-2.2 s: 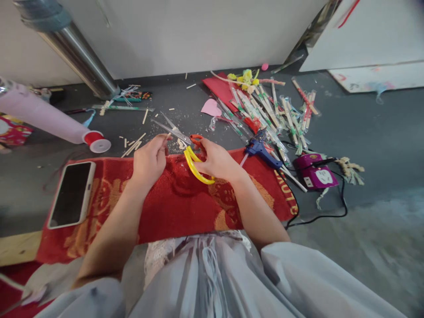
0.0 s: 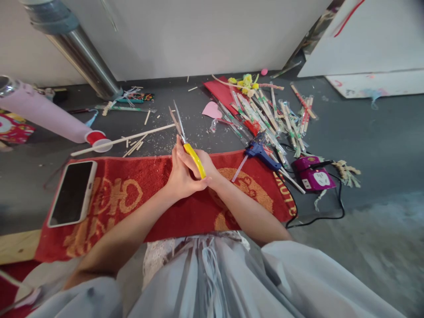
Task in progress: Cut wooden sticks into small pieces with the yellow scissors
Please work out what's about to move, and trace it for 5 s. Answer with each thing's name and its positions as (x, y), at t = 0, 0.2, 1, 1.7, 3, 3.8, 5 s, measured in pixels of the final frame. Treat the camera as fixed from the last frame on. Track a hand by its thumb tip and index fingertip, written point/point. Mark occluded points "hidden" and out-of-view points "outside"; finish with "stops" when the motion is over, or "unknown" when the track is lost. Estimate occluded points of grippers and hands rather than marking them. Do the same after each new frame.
long wooden stick: (125, 140) (122, 138) (122, 131) (150, 144) (161, 136) (164, 138) (168, 139)
right hand: (173, 153)/(180, 165) (172, 153)/(182, 166) (169, 158)/(176, 159) (184, 158)/(190, 141) (182, 156)/(193, 137) (176, 164)/(185, 143) (180, 162)/(189, 142)

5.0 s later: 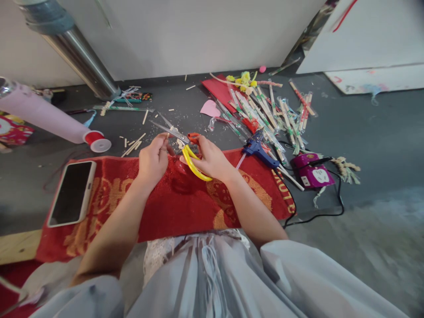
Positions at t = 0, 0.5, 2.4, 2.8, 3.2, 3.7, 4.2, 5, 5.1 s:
long wooden stick: (166, 138) (167, 137) (117, 136) (118, 134) (125, 132) (152, 143) (167, 135) stops
right hand: (178, 160)/(187, 141) (179, 158)/(187, 148) (171, 150)/(181, 156) (171, 149)/(180, 155) (174, 148)/(183, 150) (182, 148)/(189, 136) stops

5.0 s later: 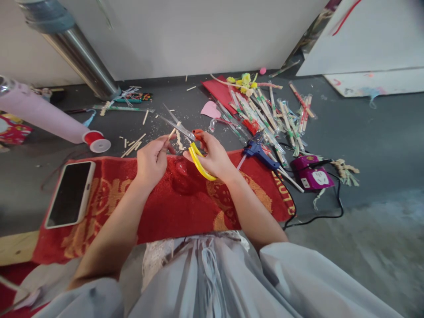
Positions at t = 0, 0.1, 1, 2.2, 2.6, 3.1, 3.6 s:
yellow and red handled scissors: (192, 141) (192, 141) hidden (181, 141) (187, 140) (183, 145) (180, 142)
long wooden stick: (168, 138) (168, 138) hidden (115, 136) (139, 142) (144, 153) (145, 152)
left hand: (166, 143)/(175, 149) (167, 143)/(174, 151) (185, 161)/(180, 149) (208, 178)/(177, 136) (180, 152)/(159, 126) (163, 139)/(162, 143) (161, 138)/(163, 144)

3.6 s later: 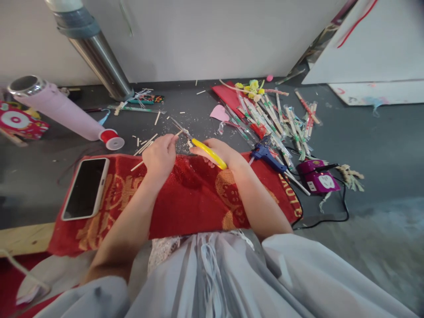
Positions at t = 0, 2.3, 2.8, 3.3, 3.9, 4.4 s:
yellow and red handled scissors: (193, 141) (212, 128) hidden hidden (196, 150) (193, 152)
long wooden stick: (158, 150) (178, 125) (171, 127) (156, 143) (170, 138) (174, 142)
left hand: (175, 138)/(175, 143) (182, 127)/(181, 129) (183, 126)/(184, 128) (170, 134)/(169, 137) (170, 143)/(171, 143) (174, 147)/(177, 148)
right hand: (185, 150)/(204, 159) (207, 128)/(209, 145) unknown

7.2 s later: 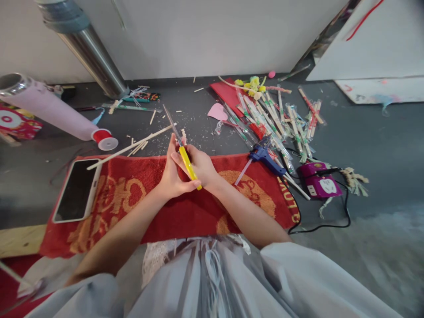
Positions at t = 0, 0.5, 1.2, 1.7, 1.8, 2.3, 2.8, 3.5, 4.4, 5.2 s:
yellow and red handled scissors: (182, 147) (188, 146) (189, 150) (188, 151) (189, 149) (199, 140) (186, 149) (183, 147) (197, 146) (193, 154)
long wooden stick: (131, 147) (156, 145) (167, 141) (167, 141) (156, 152) (147, 132) (129, 148) (125, 146) (160, 149) (171, 146)
left hand: (200, 186)/(179, 137) (165, 149)/(164, 135) (161, 151)/(170, 141) (163, 150)/(170, 139) (165, 150)/(169, 135) (200, 175)/(194, 147) (210, 199)/(188, 145) (211, 187)/(188, 142) (176, 154)/(173, 139) (173, 146)/(173, 159)
right hand: (168, 155)/(177, 156) (179, 155)/(191, 143) (177, 160)/(190, 149) (181, 158)/(191, 149) (182, 155)/(192, 151) (187, 143)/(193, 157) (172, 155)/(179, 162) (168, 154)/(174, 158) (188, 150)/(201, 158) (182, 165)/(192, 149)

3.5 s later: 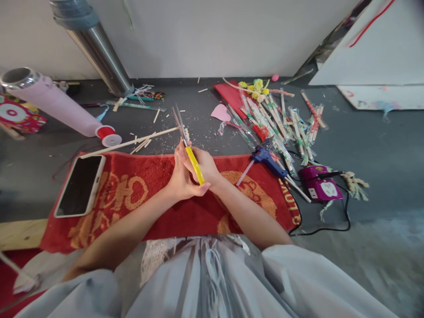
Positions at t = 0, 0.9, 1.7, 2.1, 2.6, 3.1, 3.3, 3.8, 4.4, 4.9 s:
yellow and red handled scissors: (187, 146) (200, 145) (197, 153) (197, 152) (196, 153) (199, 145) (196, 146) (186, 148) (186, 147) (191, 143)
long wooden stick: (130, 142) (164, 147) (176, 144) (177, 144) (177, 145) (161, 142) (154, 144) (137, 148) (135, 147) (143, 141)
left hand: (213, 187)/(192, 141) (180, 152)/(178, 137) (178, 144)/(176, 158) (176, 147)/(176, 158) (174, 148)/(174, 156) (191, 166)/(188, 155) (203, 182)/(186, 142) (207, 190)/(189, 141) (205, 190)/(189, 141) (208, 185)/(183, 138)
right hand: (173, 152)/(177, 157) (192, 149)/(204, 158) (185, 163)/(196, 148) (186, 164)/(196, 147) (186, 160)/(196, 148) (188, 150)/(198, 151) (184, 149)/(194, 156) (173, 154)/(183, 158) (172, 153)/(183, 158) (178, 147)/(187, 153)

